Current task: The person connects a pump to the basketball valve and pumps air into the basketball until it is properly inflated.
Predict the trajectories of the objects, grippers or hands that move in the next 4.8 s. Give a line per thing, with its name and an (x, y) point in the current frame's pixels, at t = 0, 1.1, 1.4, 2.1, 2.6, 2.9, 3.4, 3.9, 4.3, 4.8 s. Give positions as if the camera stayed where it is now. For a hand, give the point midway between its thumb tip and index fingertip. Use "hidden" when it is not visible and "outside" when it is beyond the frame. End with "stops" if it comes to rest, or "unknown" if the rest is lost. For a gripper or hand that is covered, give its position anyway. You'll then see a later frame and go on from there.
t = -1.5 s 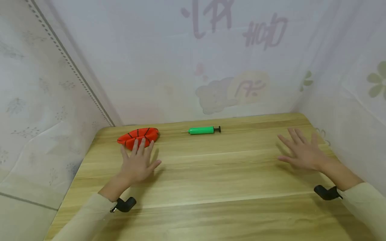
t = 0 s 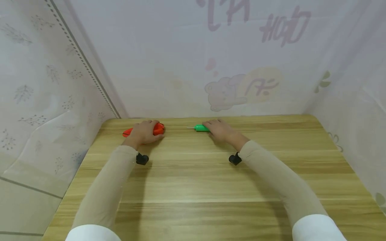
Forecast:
deflated orange basketball: (145, 131) (149, 137) (156, 139) (178, 145) (186, 148) stops
green hand pump: (209, 128) (215, 130) (222, 132) (233, 142) (233, 145) (234, 144) (234, 146) (230, 146) stops
left hand: (156, 129) (154, 134) (164, 135) (185, 142) (193, 145) (194, 146) (195, 146) (192, 146) (195, 148) (196, 145)
right hand: (201, 129) (208, 128) (214, 131) (225, 142) (224, 146) (226, 146) (224, 146) (221, 147) (221, 150) (219, 147)

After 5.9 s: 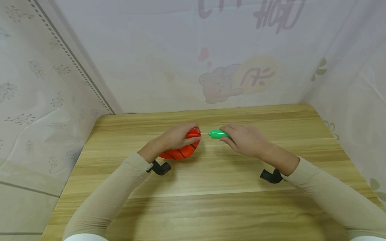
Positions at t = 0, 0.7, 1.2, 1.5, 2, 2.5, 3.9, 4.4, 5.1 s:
deflated orange basketball: (181, 145) (184, 147) (184, 141) (184, 131) (178, 124) (179, 128) (177, 137) stops
green hand pump: (227, 135) (223, 138) (222, 136) (222, 132) (215, 130) (214, 137) (215, 147) (215, 150) (214, 151)
left hand: (194, 137) (198, 141) (196, 137) (195, 131) (187, 124) (192, 131) (215, 147) (223, 152) (219, 158)
right hand: (216, 136) (213, 139) (210, 137) (215, 132) (224, 133) (229, 153) (231, 162) (230, 165) (241, 173)

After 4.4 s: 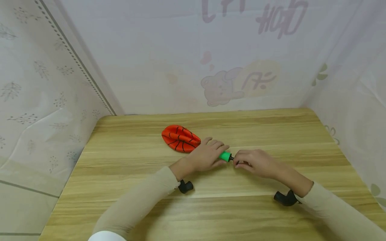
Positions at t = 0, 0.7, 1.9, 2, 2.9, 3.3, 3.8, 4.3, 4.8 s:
left hand: (224, 155) (220, 161) (219, 158) stops
right hand: (231, 167) (241, 176) (230, 167) (228, 165) (248, 172) (230, 163) (240, 167) (246, 170) (227, 162)

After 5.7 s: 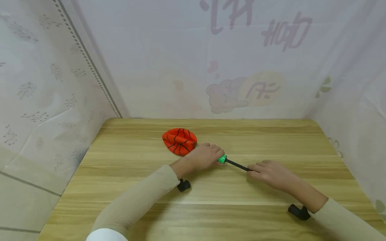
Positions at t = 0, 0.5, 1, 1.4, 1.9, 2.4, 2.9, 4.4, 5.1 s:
right hand: (247, 175) (230, 166) (247, 176) (245, 174) (228, 164) (251, 177) (238, 170) (230, 165) (246, 176)

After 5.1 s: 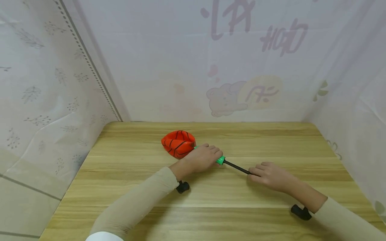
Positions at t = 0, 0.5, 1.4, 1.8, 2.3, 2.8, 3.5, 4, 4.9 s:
right hand: (246, 177) (238, 173) (246, 177) (244, 176) (228, 169) (248, 178) (230, 168) (238, 173) (227, 166)

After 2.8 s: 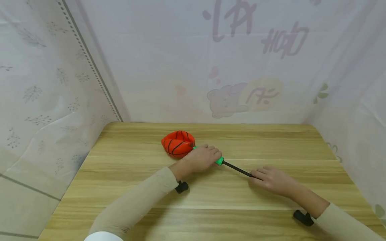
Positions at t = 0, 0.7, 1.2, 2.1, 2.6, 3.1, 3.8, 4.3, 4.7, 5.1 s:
right hand: (248, 180) (231, 169) (238, 174) (227, 168) (242, 176) (239, 173) (238, 173) (241, 175) (226, 167) (241, 173)

